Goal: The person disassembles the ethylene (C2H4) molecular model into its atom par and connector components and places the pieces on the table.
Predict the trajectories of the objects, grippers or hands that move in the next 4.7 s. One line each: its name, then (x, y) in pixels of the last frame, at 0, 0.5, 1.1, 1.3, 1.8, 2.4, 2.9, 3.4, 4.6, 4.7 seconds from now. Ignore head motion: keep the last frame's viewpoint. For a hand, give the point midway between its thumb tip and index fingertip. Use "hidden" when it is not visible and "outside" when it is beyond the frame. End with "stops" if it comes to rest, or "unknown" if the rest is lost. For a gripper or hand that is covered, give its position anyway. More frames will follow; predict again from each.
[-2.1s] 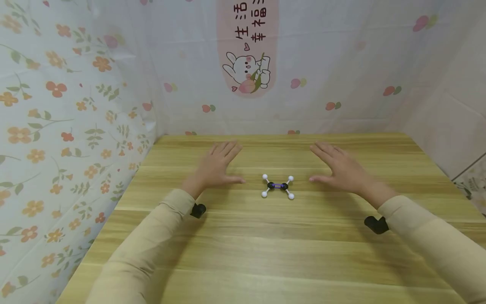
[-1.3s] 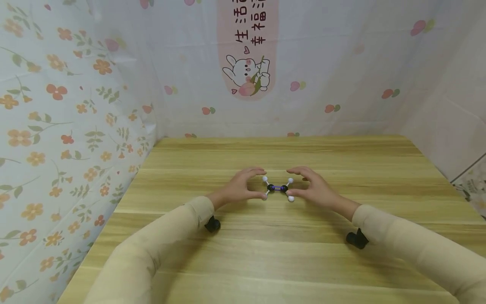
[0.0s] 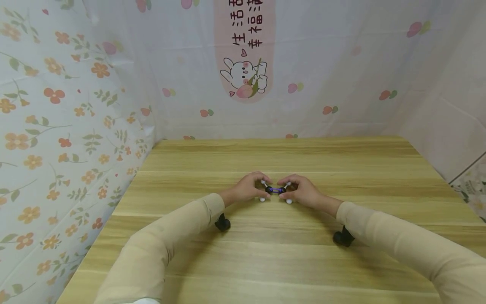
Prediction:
black and purple molecule model: (275, 191) (274, 190) (273, 190) (272, 189) (272, 187) (271, 185) (268, 190) (268, 185) (262, 188) (262, 188)
white connector stick: (286, 187) (286, 187) (284, 185) (283, 184) (284, 181) (282, 181) (279, 187) (279, 185) (276, 190) (276, 190)
white atom ball: (289, 201) (289, 201) (286, 200) (286, 199) (287, 198) (284, 199) (277, 199) (279, 197) (274, 202) (273, 202)
left hand: (274, 191) (273, 192) (271, 192) (271, 190) (270, 184) (275, 179) (272, 181) (276, 186) (278, 192) (278, 192)
right hand: (281, 190) (282, 192) (280, 190) (279, 188) (279, 185) (278, 184) (282, 182) (284, 181) (280, 187) (281, 188)

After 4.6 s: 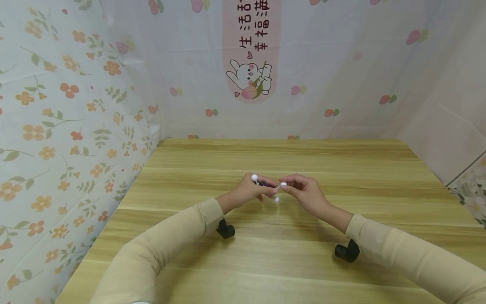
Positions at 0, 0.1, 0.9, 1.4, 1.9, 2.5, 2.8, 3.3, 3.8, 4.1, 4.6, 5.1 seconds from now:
black and purple molecule model: (265, 185) (265, 185) (263, 185) (262, 184) (261, 184) (259, 182) (260, 183) (246, 184) (251, 184) (252, 184) stops
white atom ball: (283, 184) (283, 184) (282, 186) (281, 188) (281, 189) (280, 187) (281, 188) (309, 174) (317, 169) (324, 167) (331, 166) (336, 171)
white connector stick: (279, 187) (279, 188) (277, 188) (276, 189) (276, 189) (275, 188) (275, 188) (261, 187) (265, 184) (266, 183) stops
white atom ball: (276, 199) (276, 199) (272, 198) (269, 199) (268, 199) (265, 198) (266, 199) (254, 198) (262, 197) (263, 197) stops
left hand: (281, 190) (281, 190) (279, 189) (278, 191) (278, 191) (275, 190) (276, 191) (261, 190) (266, 189) stops
right hand: (283, 185) (283, 185) (283, 187) (283, 189) (283, 190) (281, 189) (282, 189) (312, 174) (319, 168) (326, 166) (334, 166) (339, 171)

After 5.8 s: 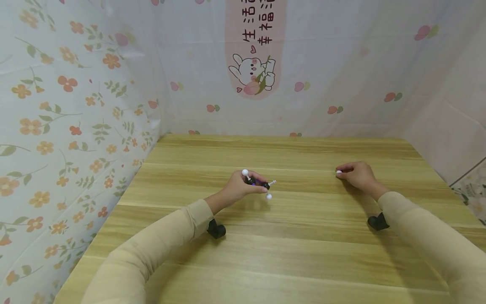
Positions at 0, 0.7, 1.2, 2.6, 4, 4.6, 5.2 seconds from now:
black and purple molecule model: (258, 183) (258, 184) (259, 184) (261, 186) (250, 185) stops
white connector stick: (273, 182) (272, 182) (274, 184) (275, 188) (292, 177) (290, 174) (287, 167)
white atom ball: (269, 197) (268, 197) (269, 199) (270, 201) (258, 199) stops
white connector stick: (267, 193) (268, 194) (268, 195) (270, 197) hidden (257, 196) (259, 196)
left hand: (269, 187) (268, 187) (269, 188) (272, 190) (262, 190) stops
right hand: (340, 171) (340, 165) (310, 168) (278, 189) (294, 180) (294, 175) (291, 168)

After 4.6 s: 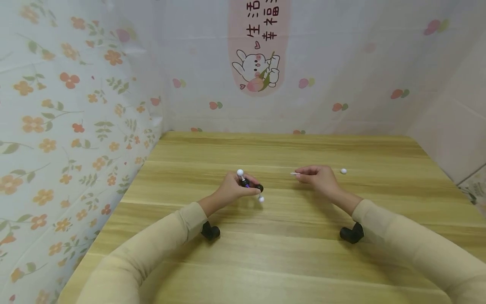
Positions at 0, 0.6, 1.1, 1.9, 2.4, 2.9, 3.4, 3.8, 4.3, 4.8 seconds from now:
black and purple molecule model: (252, 185) (254, 185) (255, 183) (254, 184) (254, 184) (257, 184) (259, 182) stops
white atom ball: (261, 199) (264, 199) (266, 199) (265, 199) (265, 199) (267, 198) (270, 197) (272, 194) (274, 194) (278, 191)
white connector stick: (260, 195) (263, 195) (265, 194) (264, 194) (264, 194) (266, 193) (268, 192) (270, 190) stops
left hand: (261, 189) (264, 189) (265, 189) (264, 189) (265, 189) (267, 188) (268, 184) stops
right hand: (298, 174) (295, 167) (294, 164) (293, 167) (293, 167) (295, 167) (289, 174) (278, 190) (276, 196) (280, 193)

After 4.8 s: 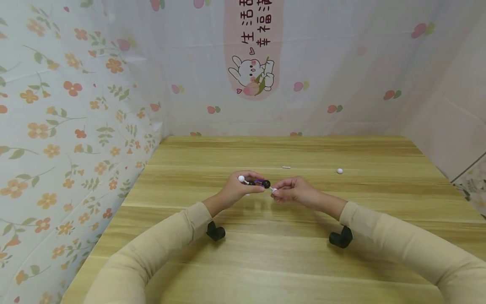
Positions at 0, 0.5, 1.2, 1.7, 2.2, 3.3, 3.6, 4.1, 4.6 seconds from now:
white atom ball: (274, 191) (278, 186) (277, 185) (274, 184) (274, 184) (276, 183) (277, 184) (292, 177) (299, 177)
white connector stick: (270, 188) (273, 185) (272, 185) (269, 184) (269, 184) (269, 183) (270, 185) (260, 182) (263, 183)
right hand: (276, 192) (280, 188) (278, 188) (276, 186) (276, 186) (277, 185) (278, 186) (290, 179) (300, 178)

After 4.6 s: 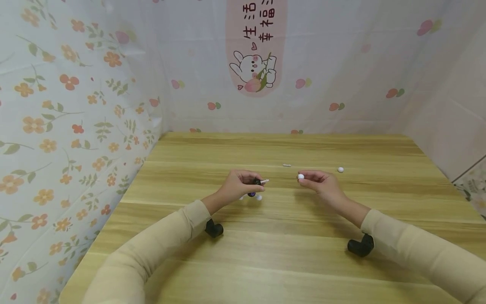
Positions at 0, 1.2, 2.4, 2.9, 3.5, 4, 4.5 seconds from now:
black and purple molecule model: (254, 186) (254, 184) (255, 185) (255, 185) (259, 186) (264, 187) (266, 186)
white atom ball: (301, 177) (347, 175) stops
white connector stick: (264, 182) (264, 180) (265, 180) (266, 180) (270, 182) (275, 183) (275, 185)
right hand: (301, 177) (349, 175) (348, 177) (345, 172) (307, 177) (282, 184) (277, 185)

